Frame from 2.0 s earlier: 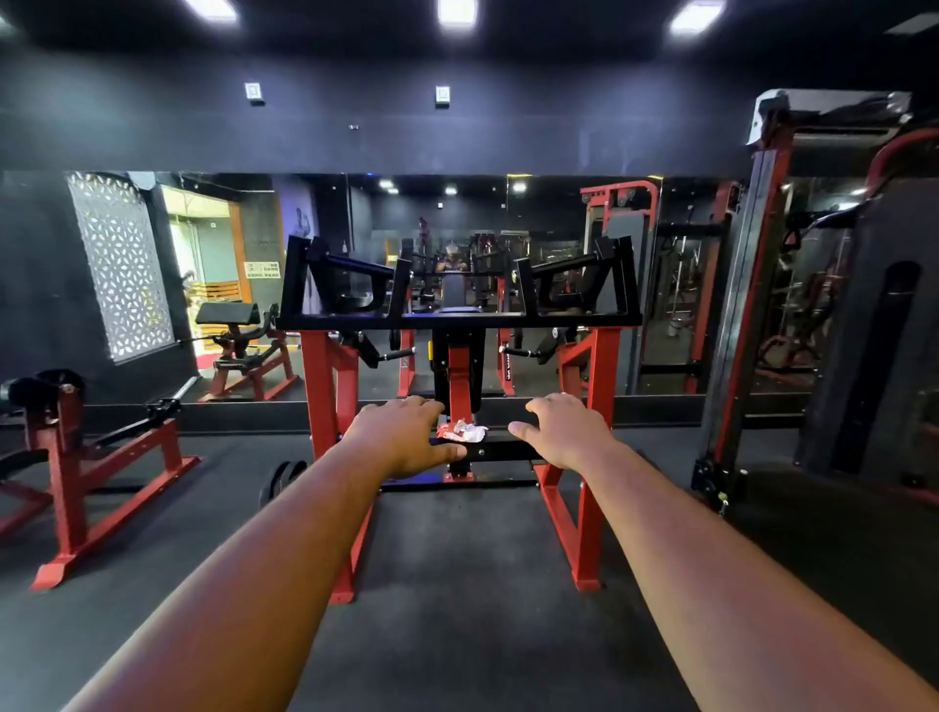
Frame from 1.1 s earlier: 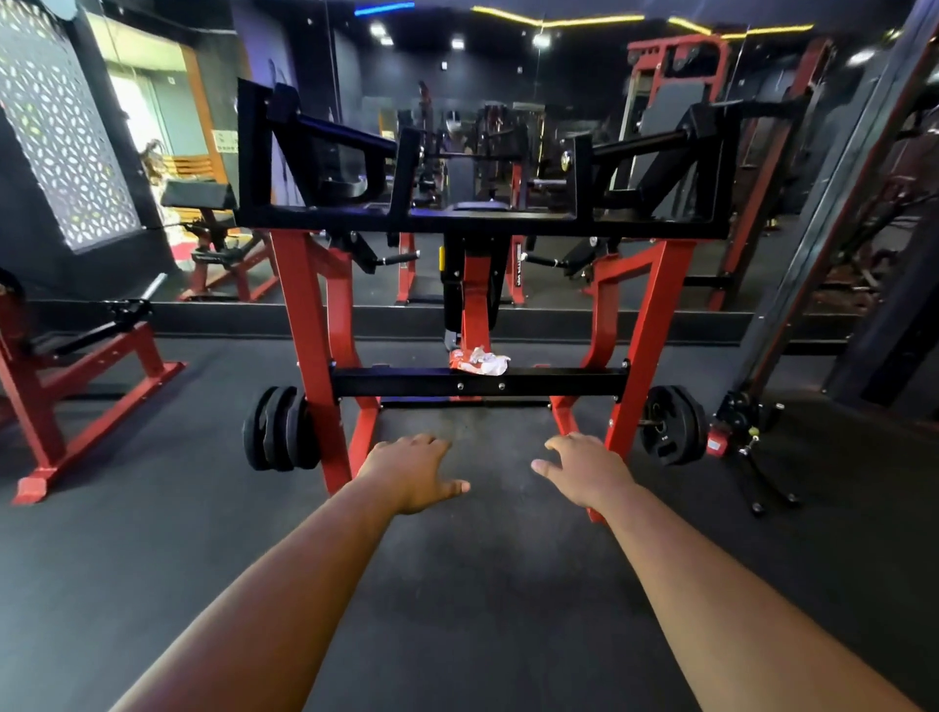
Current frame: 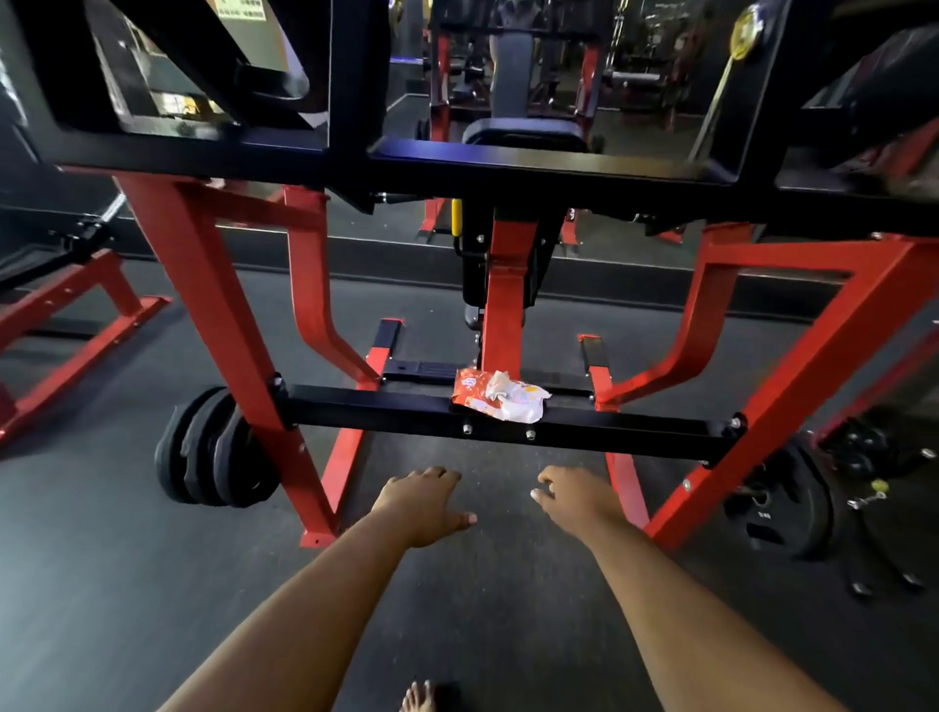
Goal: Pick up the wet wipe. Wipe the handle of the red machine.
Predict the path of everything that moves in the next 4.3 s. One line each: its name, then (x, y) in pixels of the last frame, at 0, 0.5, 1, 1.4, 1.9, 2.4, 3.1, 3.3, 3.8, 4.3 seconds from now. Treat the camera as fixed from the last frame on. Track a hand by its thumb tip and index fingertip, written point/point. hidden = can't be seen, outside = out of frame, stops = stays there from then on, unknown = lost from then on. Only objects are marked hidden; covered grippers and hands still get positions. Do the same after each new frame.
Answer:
white wet wipe: (499, 386) (499, 386) (496, 385) (503, 374) (381, 400) (79, 459) outside outside outside outside
left hand: (476, 516)/(459, 468) (475, 434)/(462, 407) (490, 419)/(472, 399) (478, 417)/(459, 395) (353, 465)/(325, 442) (30, 547)/outside outside outside outside outside
right hand: (533, 489)/(541, 480) (513, 401)/(518, 397) (508, 388)/(505, 388) (511, 373)/(518, 374) (374, 398)/(392, 402) (68, 455)/(105, 450) outside outside outside outside/(11, 207)

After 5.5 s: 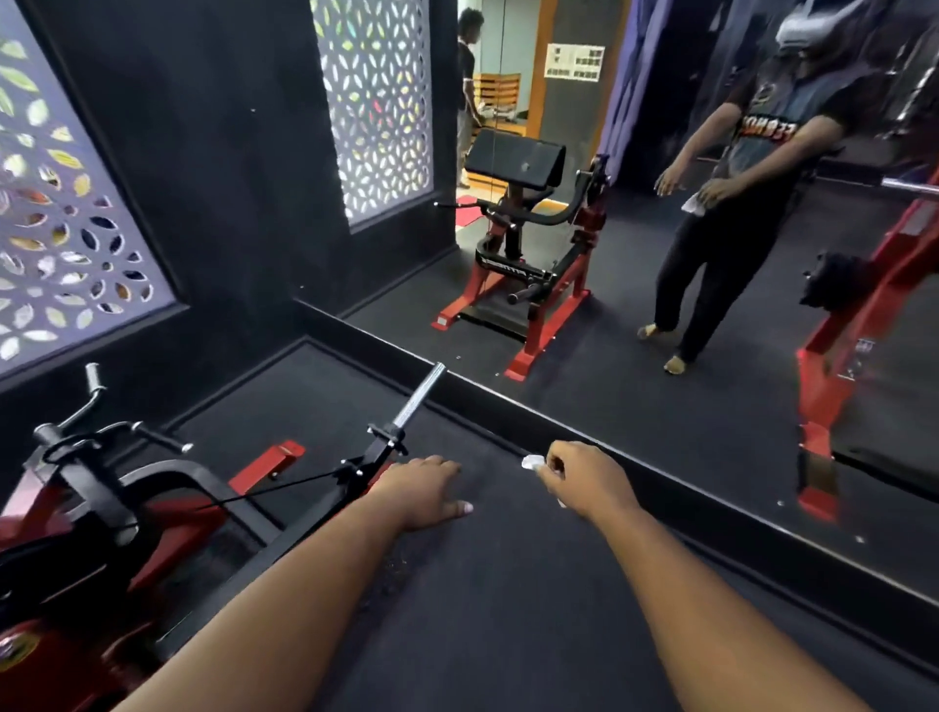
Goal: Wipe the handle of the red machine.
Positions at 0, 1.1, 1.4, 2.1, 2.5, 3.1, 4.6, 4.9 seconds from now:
white wet wipe: (536, 464) (430, 247) (404, 235) (319, 228) (241, 244) (171, 274) (90, 385) (90, 379)
left hand: (471, 505)/(458, 463) (418, 271)/(405, 267) (405, 252)/(389, 250) (327, 258)/(307, 261) (255, 273)/(233, 283) (192, 295)/(168, 311) (106, 393)/(82, 409) (99, 388)/(75, 402)
right hand: (535, 463)/(563, 477) (432, 247)/(442, 247) (405, 233)/(413, 235) (320, 227)/(330, 228) (241, 241)/(252, 241) (169, 270)/(174, 267) (105, 375)/(90, 387) (112, 371)/(88, 377)

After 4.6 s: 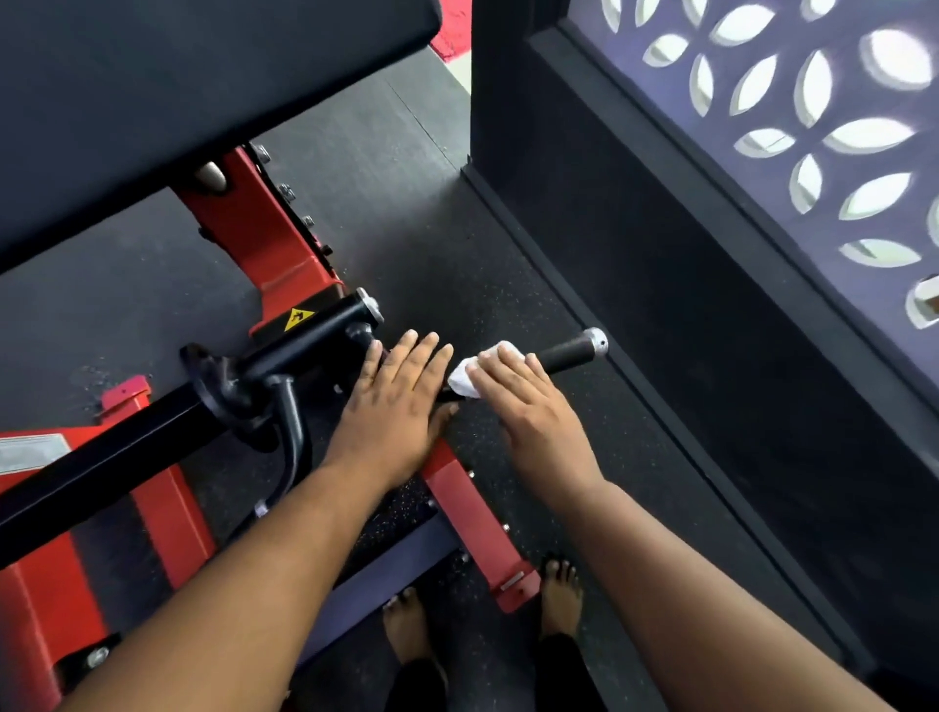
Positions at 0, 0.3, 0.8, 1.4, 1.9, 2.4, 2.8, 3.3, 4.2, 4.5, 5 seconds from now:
white wet wipe: (477, 370) (542, 347) (524, 355) (513, 355) (517, 353) (552, 345) (494, 363) (508, 356) (502, 407) (508, 401) (488, 392)
left hand: (454, 402)/(440, 351) (456, 394)/(449, 339) (456, 395)/(447, 340) (455, 395)/(446, 332) (454, 393)/(443, 325) (454, 392)/(443, 325) (456, 391)/(443, 325) (455, 392)/(442, 325) (454, 394)/(444, 326) stops
right hand: (502, 401)/(478, 367) (569, 390)/(548, 343) (549, 407)/(528, 349) (498, 407)/(522, 347) (498, 417)/(525, 345) (511, 415)/(539, 340) (502, 416)/(498, 350) (515, 418)/(505, 348) (527, 444)/(508, 397) (520, 405)/(514, 382) (500, 386)/(488, 373)

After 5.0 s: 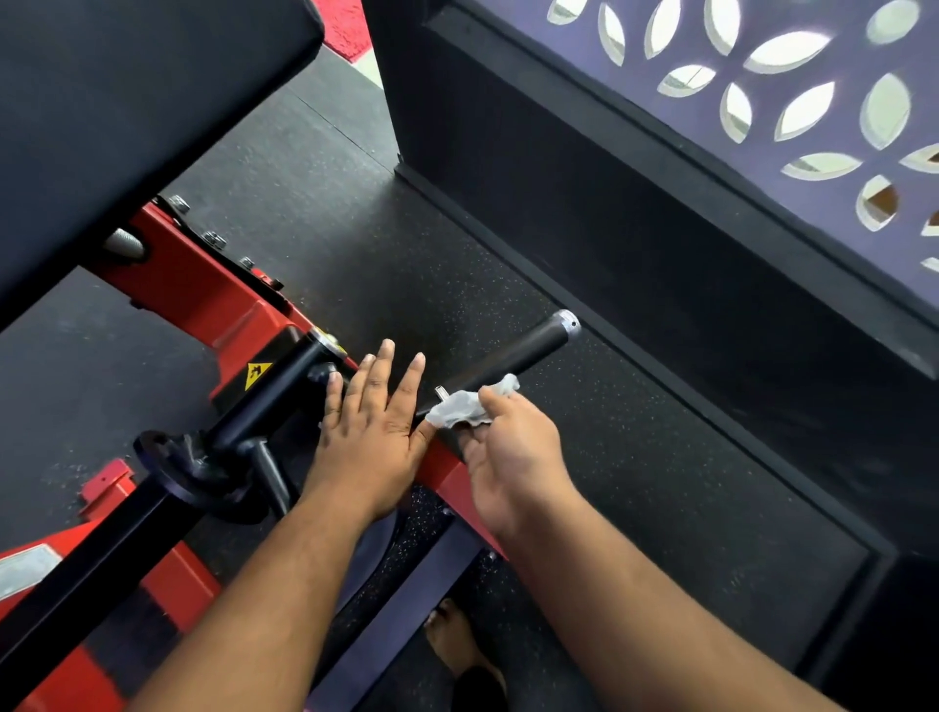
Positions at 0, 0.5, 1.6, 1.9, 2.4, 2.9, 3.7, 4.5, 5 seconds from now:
white wet wipe: (469, 405) (467, 394) (524, 344) (537, 361) (524, 371) (489, 389) (595, 307) (470, 370) (469, 371)
left hand: (438, 417)/(415, 349) (438, 407)/(415, 350) (439, 402)/(415, 349) (441, 396)/(415, 350) (457, 395)/(415, 353) (455, 397)/(415, 356) (453, 400)/(414, 354) (442, 404)/(410, 345) (443, 405)/(406, 346)
right hand: (480, 396)/(464, 386) (470, 366)/(460, 372) (550, 300)/(524, 313) (571, 325)/(543, 331) (563, 330)/(517, 346) (530, 334)/(462, 364) (601, 339)/(582, 307) (459, 427)/(444, 369) (465, 448)/(440, 378)

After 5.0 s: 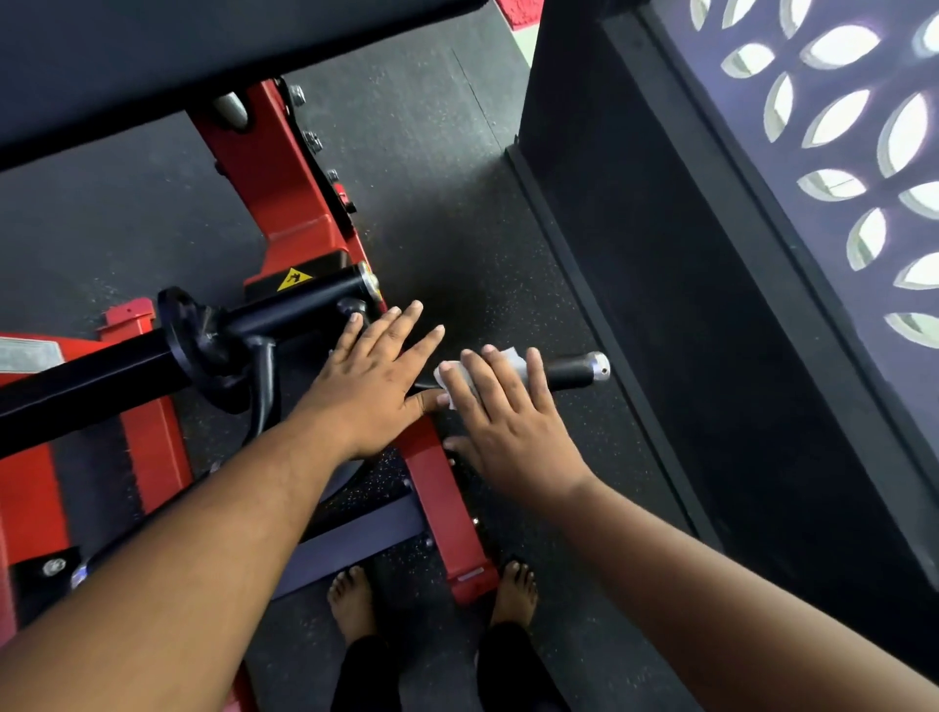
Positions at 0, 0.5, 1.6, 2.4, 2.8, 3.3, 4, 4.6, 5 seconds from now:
white wet wipe: (487, 368) (494, 367) (213, 488) (217, 480) (184, 508) (143, 517) (148, 530) (221, 485) (137, 526)
left hand: (448, 389)/(440, 318) (449, 390)/(439, 319) (116, 581)/(82, 518) (102, 583)/(77, 526) (97, 580)/(91, 522) (116, 577)/(98, 520) (109, 575)/(103, 521) (114, 576)/(101, 519) (99, 596)/(53, 532)
right hand: (450, 437)/(457, 363) (462, 415)/(477, 353) (258, 502)/(206, 459) (195, 554)/(218, 461) (163, 549)/(185, 480) (101, 562)/(195, 497) (136, 627)/(166, 517) (221, 563)/(190, 477) (161, 567)/(106, 528)

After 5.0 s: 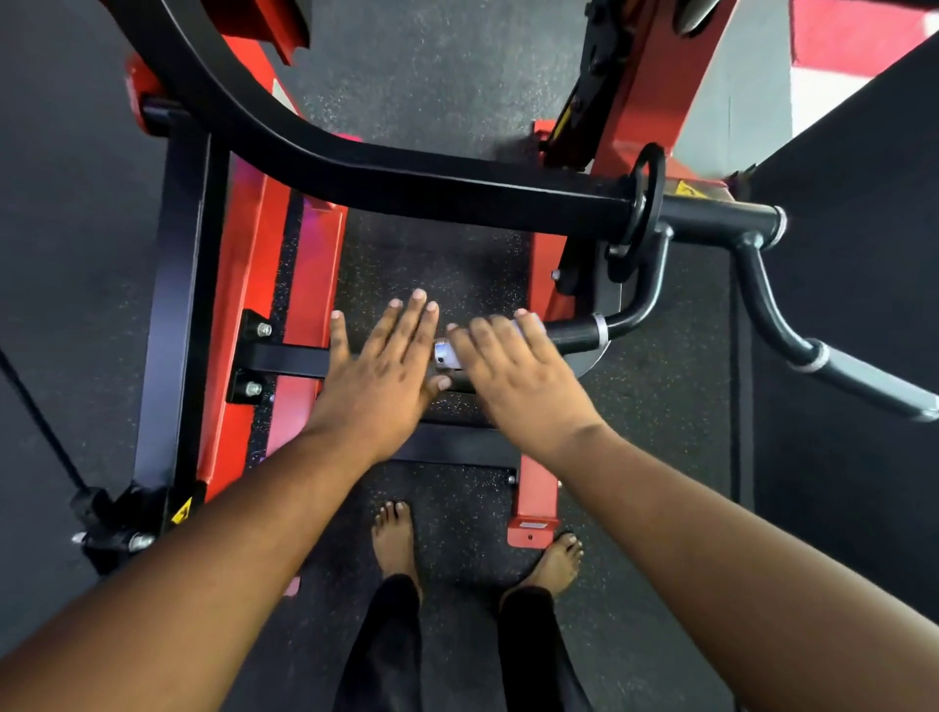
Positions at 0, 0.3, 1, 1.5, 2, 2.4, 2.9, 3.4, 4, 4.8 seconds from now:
white wet wipe: (491, 332) (563, 335) (547, 363) (560, 333) (540, 340) (509, 345) (528, 348) (476, 360) (521, 338) (557, 329)
left hand: (448, 372)/(426, 300) (487, 361)/(473, 285) (494, 361)/(494, 299) (493, 360)/(494, 298) (492, 359)/(496, 291) (447, 360)/(454, 302) (449, 359)/(453, 320) (449, 360)/(453, 310) (450, 360)/(451, 316) (449, 359)/(450, 320)
right hand: (488, 376)/(470, 320) (606, 352)/(573, 303) (588, 341)/(566, 331) (628, 320)/(572, 318) (599, 309)/(545, 315) (561, 318)/(514, 317) (581, 305)/(535, 304) (471, 339)/(462, 346) (504, 371)/(508, 315) (527, 374)/(537, 314)

